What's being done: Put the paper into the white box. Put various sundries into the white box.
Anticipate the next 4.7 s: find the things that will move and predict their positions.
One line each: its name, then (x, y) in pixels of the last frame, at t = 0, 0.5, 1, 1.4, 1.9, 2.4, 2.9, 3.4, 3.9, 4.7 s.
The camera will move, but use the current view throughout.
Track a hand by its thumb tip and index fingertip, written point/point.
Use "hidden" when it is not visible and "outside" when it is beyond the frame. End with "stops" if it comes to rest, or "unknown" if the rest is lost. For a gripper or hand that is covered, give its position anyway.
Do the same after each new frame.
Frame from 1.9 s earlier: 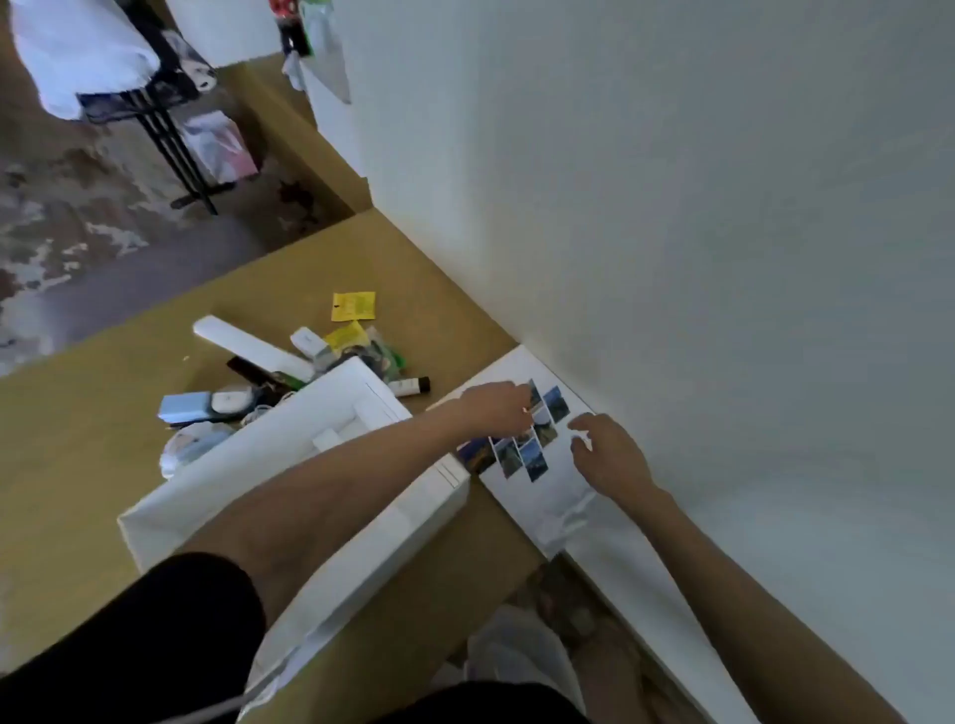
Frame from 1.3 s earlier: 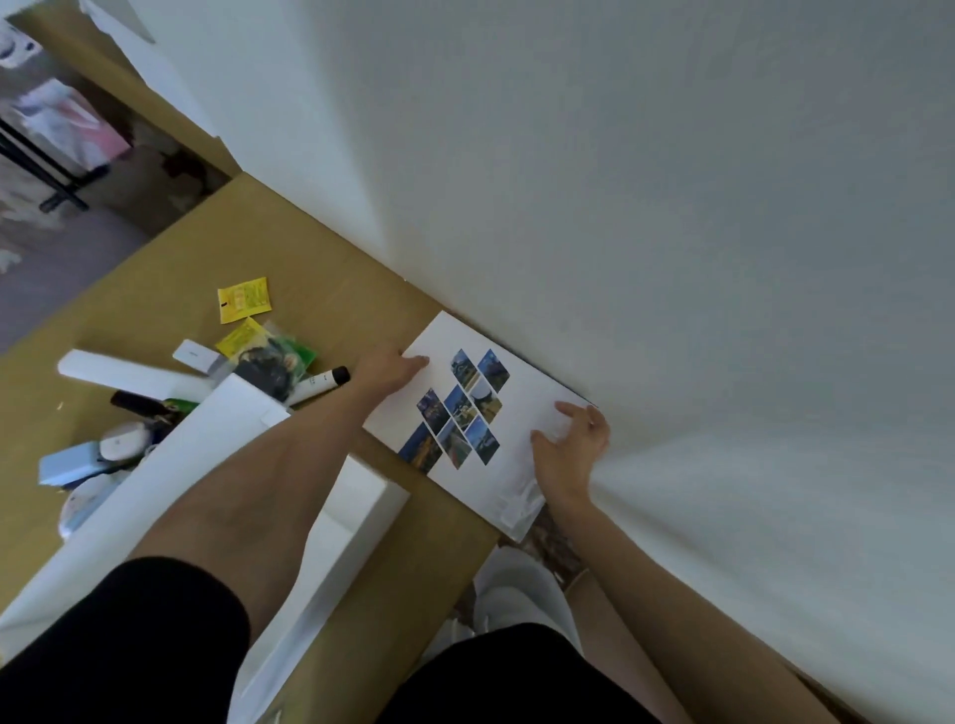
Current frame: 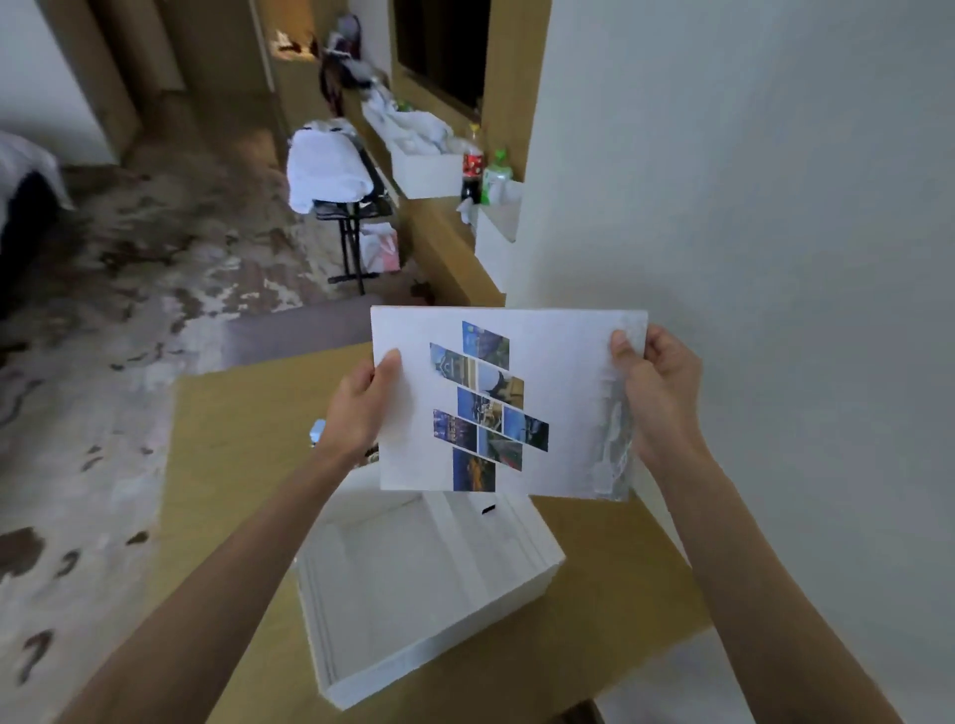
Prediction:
white paper with photo collage: (507, 403) (419, 535) (427, 546) (422, 554) (425, 559) (437, 595) stops
open white box: (422, 575) (422, 575) (422, 575) (422, 575) (422, 575) (432, 551) (448, 589) stops
white cloth pouch: hidden hidden hidden hidden hidden hidden (329, 495) (329, 495) (328, 516) (380, 428)
left hand: (394, 352)/(402, 389) (312, 515)/(285, 498) (318, 520)/(289, 490) (318, 521)/(298, 509) (375, 651)/(381, 550) (361, 499)/(344, 469) (357, 497)/(359, 491) (272, 498)/(286, 494) (287, 495)/(294, 494) (303, 493)/(298, 468)
right hand: (615, 334)/(607, 338) (473, 426)/(476, 400) (479, 457)/(470, 441) (467, 471)/(462, 454) (465, 588)/(433, 528) (463, 462)/(451, 433) (455, 450)/(467, 460) (375, 469)/(378, 471) (328, 494)/(328, 496) (397, 418)/(395, 409)

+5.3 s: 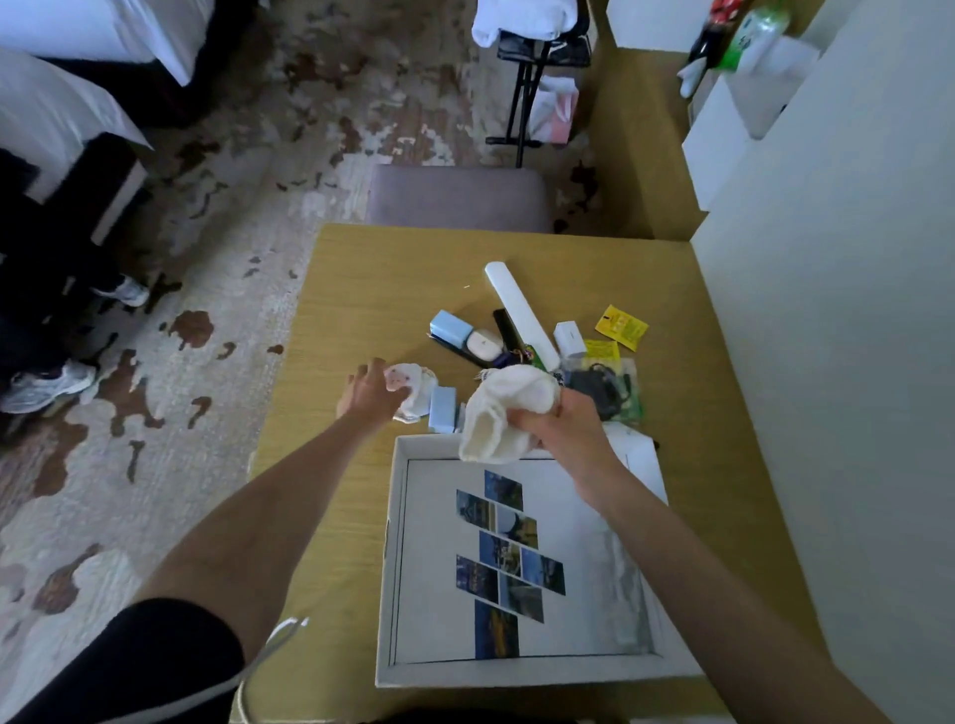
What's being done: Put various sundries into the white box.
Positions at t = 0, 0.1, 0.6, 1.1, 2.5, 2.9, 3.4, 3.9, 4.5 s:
white cloth pouch: (504, 412) (509, 412) (517, 382) (457, 477) (444, 515) (452, 513) stops
round white pad with bear face: (410, 391) (412, 390) (395, 363) (444, 442) (439, 485) stops
light blue plug charger: (442, 409) (442, 409) (442, 409) (442, 409) (442, 409) (442, 409) (445, 409) (376, 377) (426, 408)
light blue socket cube: (451, 328) (451, 328) (451, 328) (451, 328) (451, 328) (451, 328) (451, 328) (443, 324) (515, 362)
left hand: (402, 392)/(387, 370) (412, 402)/(383, 371) (392, 357)/(382, 354) (417, 445)/(445, 433) (361, 477)/(381, 453) (396, 423)/(407, 412) (463, 414)/(436, 382) (373, 372)/(375, 374) (440, 422)/(434, 390)
right hand: (505, 417)/(506, 394) (507, 415)/(510, 393) (519, 391)/(522, 363) (489, 459)/(451, 408) (447, 493)/(460, 466) (490, 439)/(486, 429) (502, 376)/(495, 370) (448, 333)/(453, 321) (506, 383)/(511, 337)

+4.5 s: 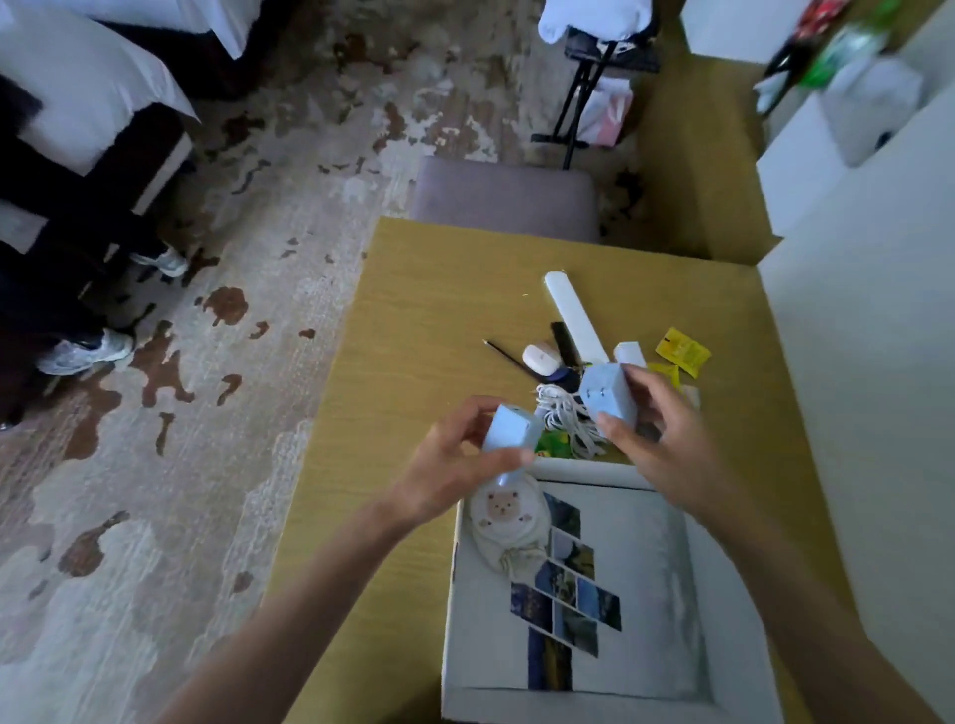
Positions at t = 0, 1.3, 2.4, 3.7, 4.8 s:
light blue plug charger: (510, 433) hidden (485, 669) stops
light blue socket cube: (607, 393) hidden (548, 674) stops
white USB charger: (630, 355) (630, 355) (630, 355) (676, 422) (610, 686)
thick green pen: (602, 396) (602, 396) (602, 396) (604, 392) (546, 621)
left hand: (531, 452)/(519, 415) (503, 646)/(513, 631) (578, 382)/(587, 386) (579, 374)/(589, 365) (502, 612)/(520, 581)
right hand: (595, 414)/(605, 366) (556, 675)/(538, 642) (655, 413)/(642, 406) (672, 429)/(678, 404) (619, 698)/(602, 668)

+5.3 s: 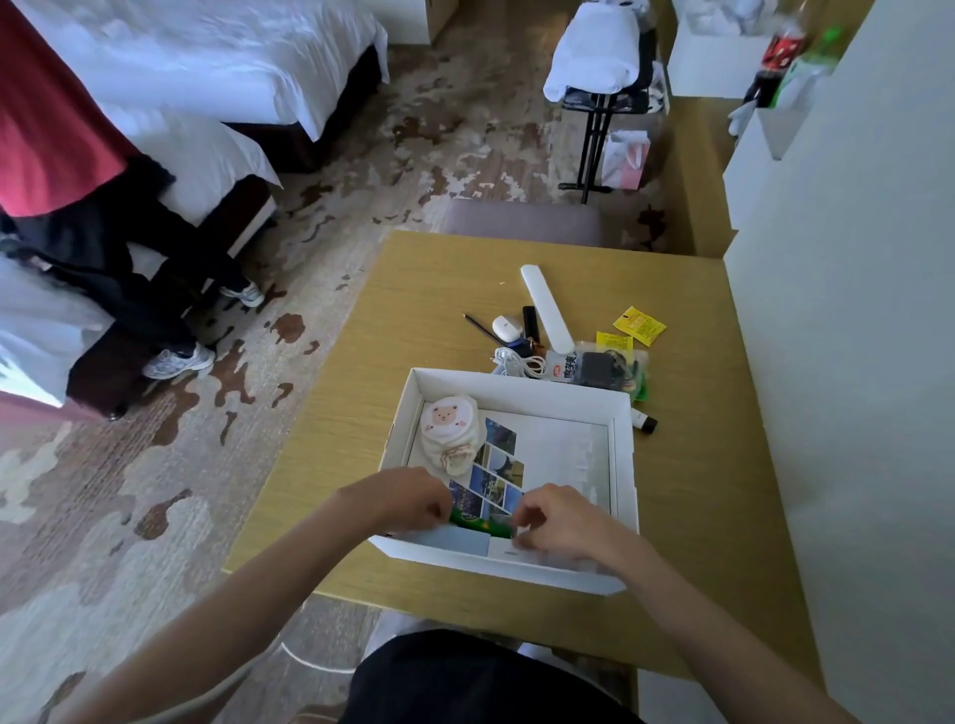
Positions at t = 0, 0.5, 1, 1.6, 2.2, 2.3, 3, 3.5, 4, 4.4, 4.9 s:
thick green pen: (477, 522) (457, 517) stops
coiled white cable: (523, 364) (523, 364) (514, 371) (516, 355) (536, 354) (536, 367) (520, 412) (510, 410) (523, 426) stops
coiled white cable: hidden hidden hidden hidden hidden hidden (527, 370) (527, 370) (527, 370) (535, 382) (539, 325)
left hand: (441, 516)/(444, 518) (483, 334)/(494, 339) (491, 352)/(502, 355) (487, 340)/(497, 341) (517, 335)/(520, 345) (522, 351)/(521, 362) (516, 385)/(512, 397) (509, 375)/(506, 384) (507, 330)/(506, 343) (520, 379)/(527, 369) (537, 327)/(526, 333)
right hand: (512, 541)/(509, 528) (543, 367)/(540, 367) (513, 383)/(525, 381) (523, 358)/(530, 357) (528, 361)/(549, 330) (525, 377)/(547, 347) (520, 416)/(544, 411) (532, 421)/(539, 422) (545, 385)/(541, 378) (572, 373)/(569, 375) (569, 334)/(567, 335)

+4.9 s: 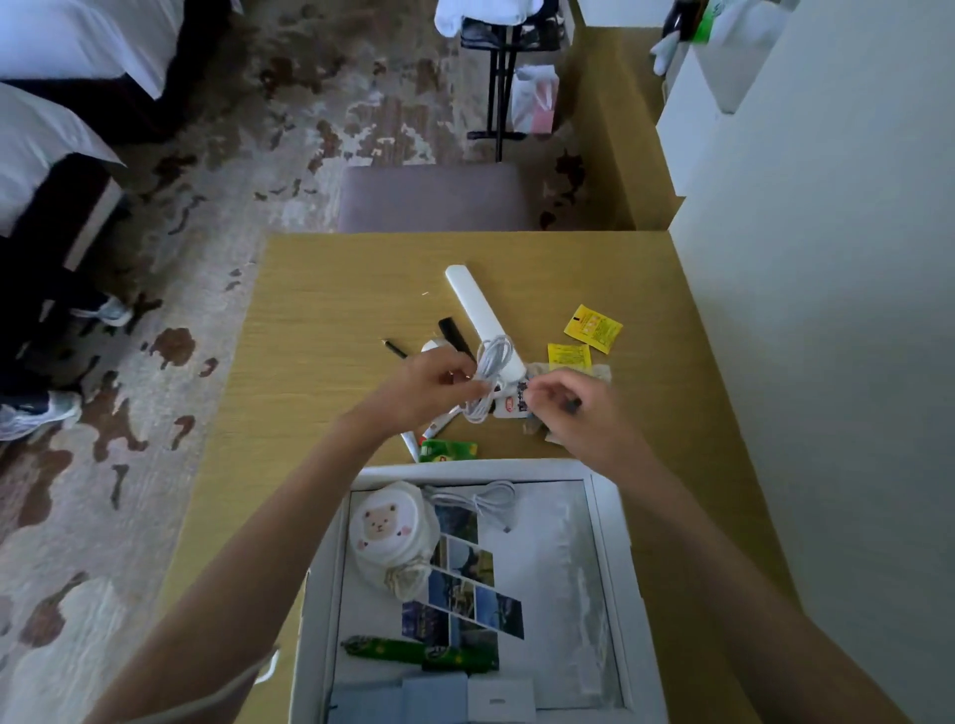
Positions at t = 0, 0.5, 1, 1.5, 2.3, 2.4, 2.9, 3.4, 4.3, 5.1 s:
coiled white cable: (486, 379) (490, 409) (490, 487) (482, 499) (492, 534) (500, 542) (471, 528) (480, 539) stops
coiled white cable: (471, 424) (471, 424) (471, 424) (471, 424) (471, 424) (471, 424) (471, 424) (471, 424) (481, 373) (583, 502)
left hand: (484, 384)/(470, 393) (479, 412)/(518, 427) (502, 509)/(501, 529) (486, 522)/(482, 545) (481, 559)/(479, 542) (481, 559)/(481, 542) (457, 544)/(459, 510) (444, 479)/(445, 465) (429, 385)/(425, 364) (542, 503)/(550, 519)
right hand: (528, 394)/(524, 392) (522, 422)/(530, 429) (516, 523)/(537, 542) (496, 542)/(512, 564) (528, 556)/(506, 516) (516, 569)/(501, 533) (486, 552)/(487, 528) (514, 459)/(505, 449) (487, 392)/(495, 379) (571, 520)/(550, 514)

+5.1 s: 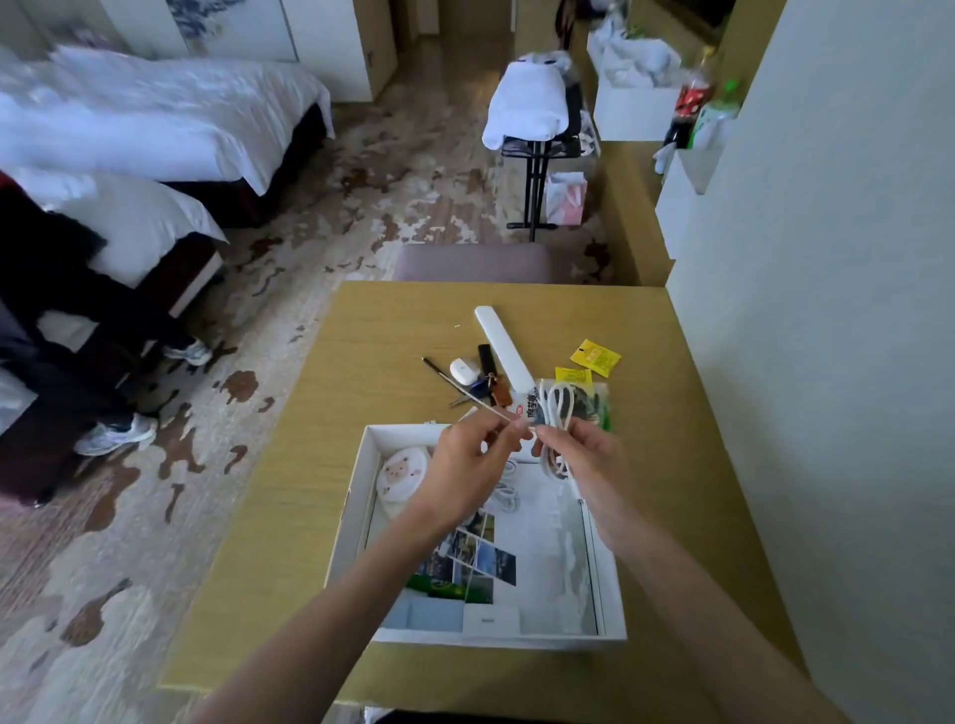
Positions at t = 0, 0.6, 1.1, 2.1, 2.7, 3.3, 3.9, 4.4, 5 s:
coiled white cable: (554, 425) (473, 493) (457, 527) (476, 528) stops
black pencil: (443, 375) (443, 375) (443, 375) (451, 380) (436, 376) (450, 559) (443, 573) (424, 577) (424, 577)
keys with blue and brown fobs: (485, 390) (485, 390) (485, 390) (481, 387) (489, 378) (486, 478) (434, 547) (444, 574) (444, 574)
left hand: (522, 418)/(528, 436) (413, 517)/(410, 523) (433, 526)/(437, 520) (433, 376)/(451, 364) (413, 373)/(417, 370) (420, 548)/(431, 537) (395, 552)/(417, 543) (384, 444)/(400, 437) (431, 423)/(443, 413)
right hand: (539, 424)/(531, 439) (466, 507)/(484, 522) (487, 536)/(477, 525) (495, 383)/(486, 363) (490, 366)/(485, 366) (492, 463)/(486, 458) (441, 546)/(430, 541) (481, 449)/(465, 446) (471, 412)/(464, 412)

